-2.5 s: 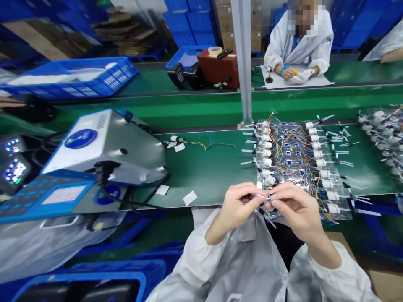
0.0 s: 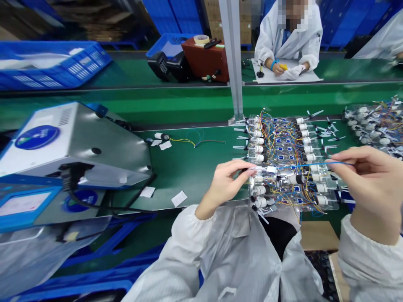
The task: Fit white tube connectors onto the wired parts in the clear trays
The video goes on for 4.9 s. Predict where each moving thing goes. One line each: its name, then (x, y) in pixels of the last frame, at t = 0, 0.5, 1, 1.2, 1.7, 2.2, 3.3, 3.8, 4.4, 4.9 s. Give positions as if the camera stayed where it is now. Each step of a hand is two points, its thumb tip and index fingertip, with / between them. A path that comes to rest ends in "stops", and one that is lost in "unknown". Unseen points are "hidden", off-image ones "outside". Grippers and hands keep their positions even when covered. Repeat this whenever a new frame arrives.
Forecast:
white cylindrical wired part with tube connector: hidden hidden hidden hidden hidden (229, 163) (223, 164) (223, 165) (220, 166) (215, 160)
white cylindrical wired part with tube connector: (301, 179) (328, 173) (336, 181) (336, 182) (354, 169) (355, 170) (333, 168) (333, 168) (334, 161) (342, 152)
left hand: (252, 172)/(255, 168) (247, 159)/(251, 155) (252, 158)/(255, 155) (249, 159)/(252, 156) (238, 147)/(240, 146) (235, 146)/(235, 143) (226, 147)/(230, 143) (230, 150)/(231, 143) (226, 148)/(224, 144) (217, 138)/(214, 133)
right hand: (330, 161)/(332, 157) (342, 148)/(346, 147) (339, 158)/(344, 163) (324, 162)/(331, 166) (366, 161)/(374, 161) (363, 151)/(363, 153) (327, 149)/(329, 151) (327, 148)/(328, 151) (330, 146)/(327, 150) (329, 147)/(330, 140)

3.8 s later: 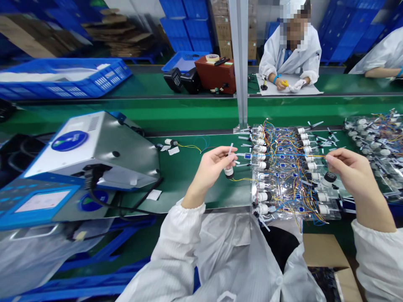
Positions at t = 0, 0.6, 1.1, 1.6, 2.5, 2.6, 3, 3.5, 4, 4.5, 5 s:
white cylindrical wired part with tube connector: (229, 170) (226, 171) (221, 165) (214, 162) (191, 176) (191, 176) (191, 177) (193, 176) (195, 175) (197, 173) (201, 174)
white cylindrical wired part with tube connector: (331, 175) (331, 169) (338, 161) (341, 162) (323, 160) (316, 161) (298, 160) (293, 167) (288, 168) (291, 168) (287, 144)
left hand: (235, 157)/(236, 150) (231, 155)/(230, 151) (224, 145)/(221, 141) (218, 141)/(216, 137) (195, 155)/(194, 151) (196, 156)/(197, 153) (197, 159)/(198, 158) (204, 162)/(205, 160) (208, 162)/(209, 156) (244, 165)/(247, 165) (214, 152)/(220, 146)
right hand: (325, 157)/(326, 160) (327, 155)/(326, 159) (327, 157)/(328, 149) (334, 162)/(332, 163) (338, 161)/(341, 158) (330, 162)/(333, 158) (335, 154)/(324, 157) (316, 165)/(317, 162) (311, 162)/(310, 163) (318, 164)/(319, 163) (328, 133)/(328, 130)

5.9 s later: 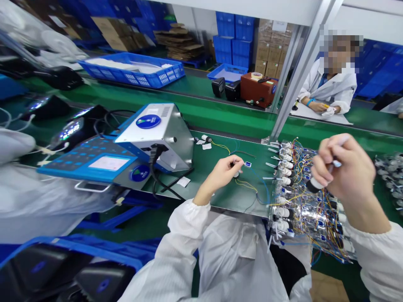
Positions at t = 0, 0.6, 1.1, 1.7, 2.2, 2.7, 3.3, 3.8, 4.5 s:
white cylindrical wired part with tube connector: (236, 174) hidden hidden hidden (257, 189) (253, 183) (263, 196) hidden hidden
white cylindrical wired part with tube connector: (315, 183) (301, 197) hidden hidden hidden hidden (325, 208) stops
left hand: (244, 163)/(244, 167) (267, 168)/(263, 172) (279, 184)/(277, 183) (282, 214)/(278, 217) (262, 174)/(258, 179) (258, 166)/(255, 169) (273, 182)/(270, 183) (286, 208)/(285, 208) (280, 220)/(286, 221)
right hand: (323, 149)/(326, 149) (282, 174)/(278, 167) (285, 181)/(283, 186) (289, 219)/(293, 226) (328, 202)/(328, 207) (291, 193)/(289, 196) (290, 197)/(291, 193) (297, 207)/(294, 206) (291, 220)/(285, 221)

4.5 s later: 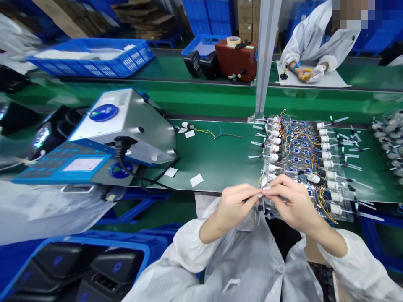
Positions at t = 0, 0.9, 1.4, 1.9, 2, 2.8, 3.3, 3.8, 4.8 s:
left hand: (260, 195)/(265, 196) (258, 204)/(261, 202) (260, 204)/(265, 203) (258, 214)/(264, 213) (253, 222)/(259, 219) (265, 170)/(266, 171) (267, 170)/(269, 170) (271, 178)/(272, 169) (272, 171)/(273, 165)
right hand: (269, 195)/(262, 196) (269, 205)/(264, 204) (270, 205)/(265, 205) (267, 214)/(264, 213) (261, 224)/(259, 208) (307, 168)/(306, 171) (302, 216)/(288, 206) (312, 200)/(299, 196) (279, 199)/(273, 193)

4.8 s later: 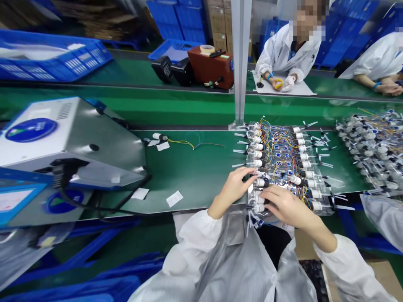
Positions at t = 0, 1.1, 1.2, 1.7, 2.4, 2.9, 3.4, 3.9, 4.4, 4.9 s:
white cylindrical wired part with tube connector: (293, 180) (301, 177) (304, 178) (319, 176) (333, 174) (277, 152) (213, 149) (261, 172) stops
left hand: (257, 177)/(258, 171) (285, 177)/(287, 160) (297, 180)/(300, 159) (292, 179)/(292, 180) (326, 186)/(326, 164) unknown
right hand: (265, 204)/(260, 199) (298, 180)/(296, 176) (302, 180)/(299, 176) (310, 176)/(310, 174) (331, 173)/(330, 166) (315, 190)/(313, 188) (351, 157)/(353, 160) (368, 147)/(379, 142) (295, 176)/(295, 169) (268, 177)/(265, 175)

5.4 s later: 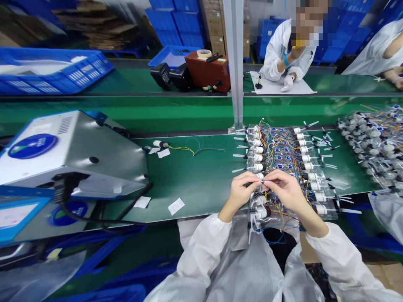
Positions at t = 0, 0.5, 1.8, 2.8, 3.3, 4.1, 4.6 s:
white cylindrical wired part with tube connector: (258, 167) (258, 167) (258, 167) (165, 167) (259, 164) (260, 167) (260, 167)
left hand: (261, 182)/(262, 182) (262, 184)/(262, 182) (241, 172)/(237, 163) (28, 149)/(49, 158) (246, 159)/(245, 157) (259, 168)/(259, 168) (260, 169)/(260, 170)
right hand: (265, 183)/(263, 185) (265, 183)/(263, 184) (272, 180)/(267, 179) (295, 152)/(292, 153) (362, 146)/(368, 141) (265, 167)/(263, 167) (262, 169)/(261, 169)

